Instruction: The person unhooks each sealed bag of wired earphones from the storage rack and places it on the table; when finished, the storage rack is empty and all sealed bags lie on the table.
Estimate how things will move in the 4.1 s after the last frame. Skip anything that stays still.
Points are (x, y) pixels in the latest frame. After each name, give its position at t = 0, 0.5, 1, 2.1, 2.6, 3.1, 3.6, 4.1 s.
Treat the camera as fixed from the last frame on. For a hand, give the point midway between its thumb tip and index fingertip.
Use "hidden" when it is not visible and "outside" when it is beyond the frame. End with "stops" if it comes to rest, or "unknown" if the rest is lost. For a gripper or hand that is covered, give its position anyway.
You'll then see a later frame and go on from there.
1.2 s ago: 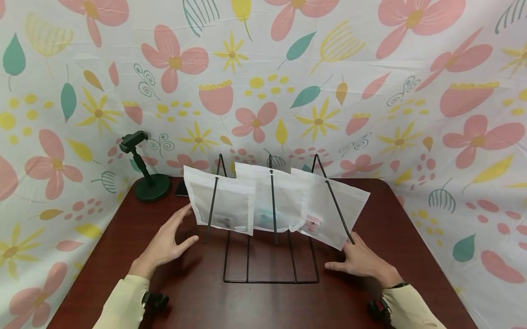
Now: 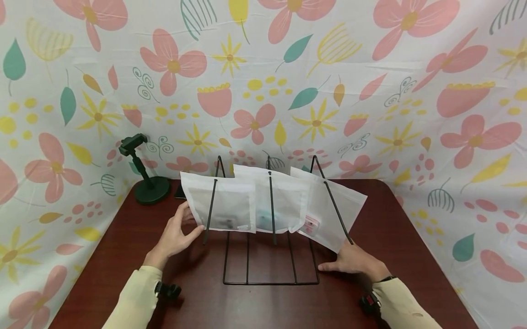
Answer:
bunch of sealed bags with white earphones: (221, 203) (219, 203) (219, 204) (218, 204) (217, 207) (218, 211) (217, 214) (216, 218)
left hand: (208, 215) (207, 212) (208, 213) (210, 212) (210, 214) (210, 218) (209, 222) (208, 227)

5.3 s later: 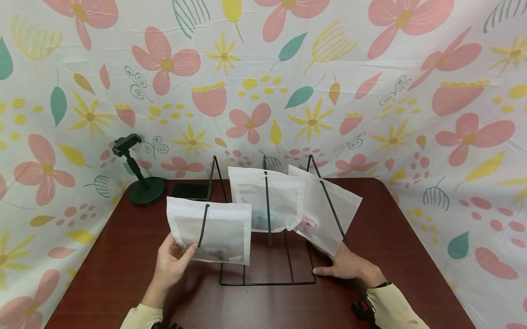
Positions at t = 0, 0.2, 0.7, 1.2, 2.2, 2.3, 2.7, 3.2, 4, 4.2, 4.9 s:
bunch of sealed bags with white earphones: (211, 231) (211, 233) (212, 236) (210, 238) (210, 248) (210, 248) (209, 250) (208, 253) (207, 261) (206, 261) (204, 265)
left hand: (202, 240) (203, 241) (204, 244) (202, 247) (202, 255) (202, 255) (201, 259) (200, 263) (200, 271) (199, 272) (197, 276)

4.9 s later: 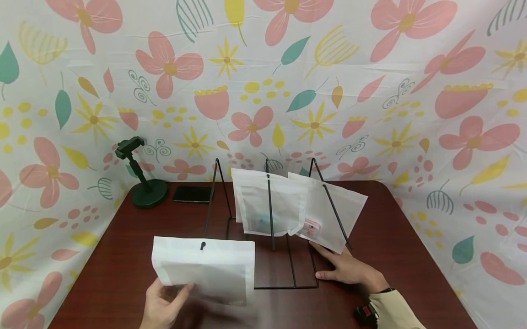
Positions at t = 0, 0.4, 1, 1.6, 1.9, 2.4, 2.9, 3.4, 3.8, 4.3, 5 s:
bunch of sealed bags with white earphones: (206, 268) (204, 269) (200, 273) (176, 270) (165, 269) (157, 264) (171, 257) (187, 252) (191, 249) stops
left hand: (199, 280) (198, 279) (193, 282) (175, 283) (164, 282) (152, 275) (161, 261) (173, 250) (179, 246) (183, 243) (180, 240)

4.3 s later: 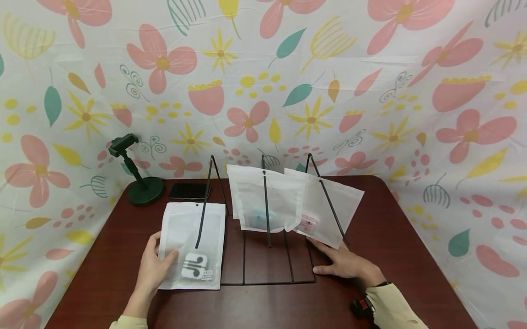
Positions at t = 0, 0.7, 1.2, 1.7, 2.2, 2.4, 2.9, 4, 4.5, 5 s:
left hand: (180, 241) (177, 238) (178, 239) (178, 241) (180, 242) (180, 243) (181, 248) (186, 237) (209, 236) (220, 233)

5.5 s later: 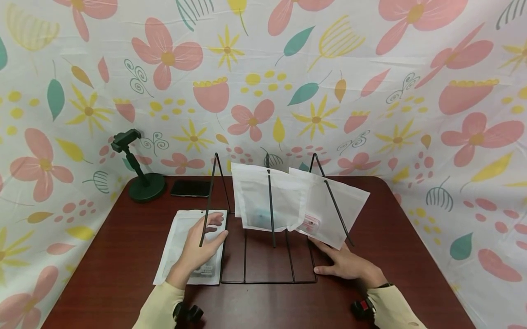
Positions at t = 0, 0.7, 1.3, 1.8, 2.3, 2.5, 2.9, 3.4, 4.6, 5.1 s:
sealed bag with teal earphones: (271, 198) (271, 198) (271, 199) (270, 203) (270, 205) (270, 204) (271, 207) (272, 210) (271, 222) (270, 229)
left hand: (234, 223) (246, 214) (252, 211) (259, 215) (262, 214) (263, 215) (266, 216) (265, 220) (260, 231) (256, 237)

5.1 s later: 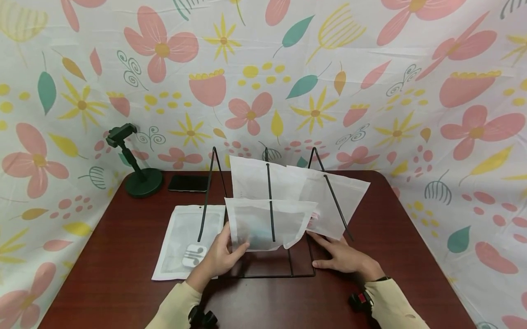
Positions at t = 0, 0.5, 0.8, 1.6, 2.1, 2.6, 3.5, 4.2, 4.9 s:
sealed bag with teal earphones: (269, 224) (269, 230) (269, 233) (270, 248) (272, 256) (271, 259) (262, 266) (240, 270) (210, 266)
left hand: (255, 232) (253, 239) (253, 244) (256, 255) (257, 264) (256, 266) (246, 271) (228, 273) (204, 267)

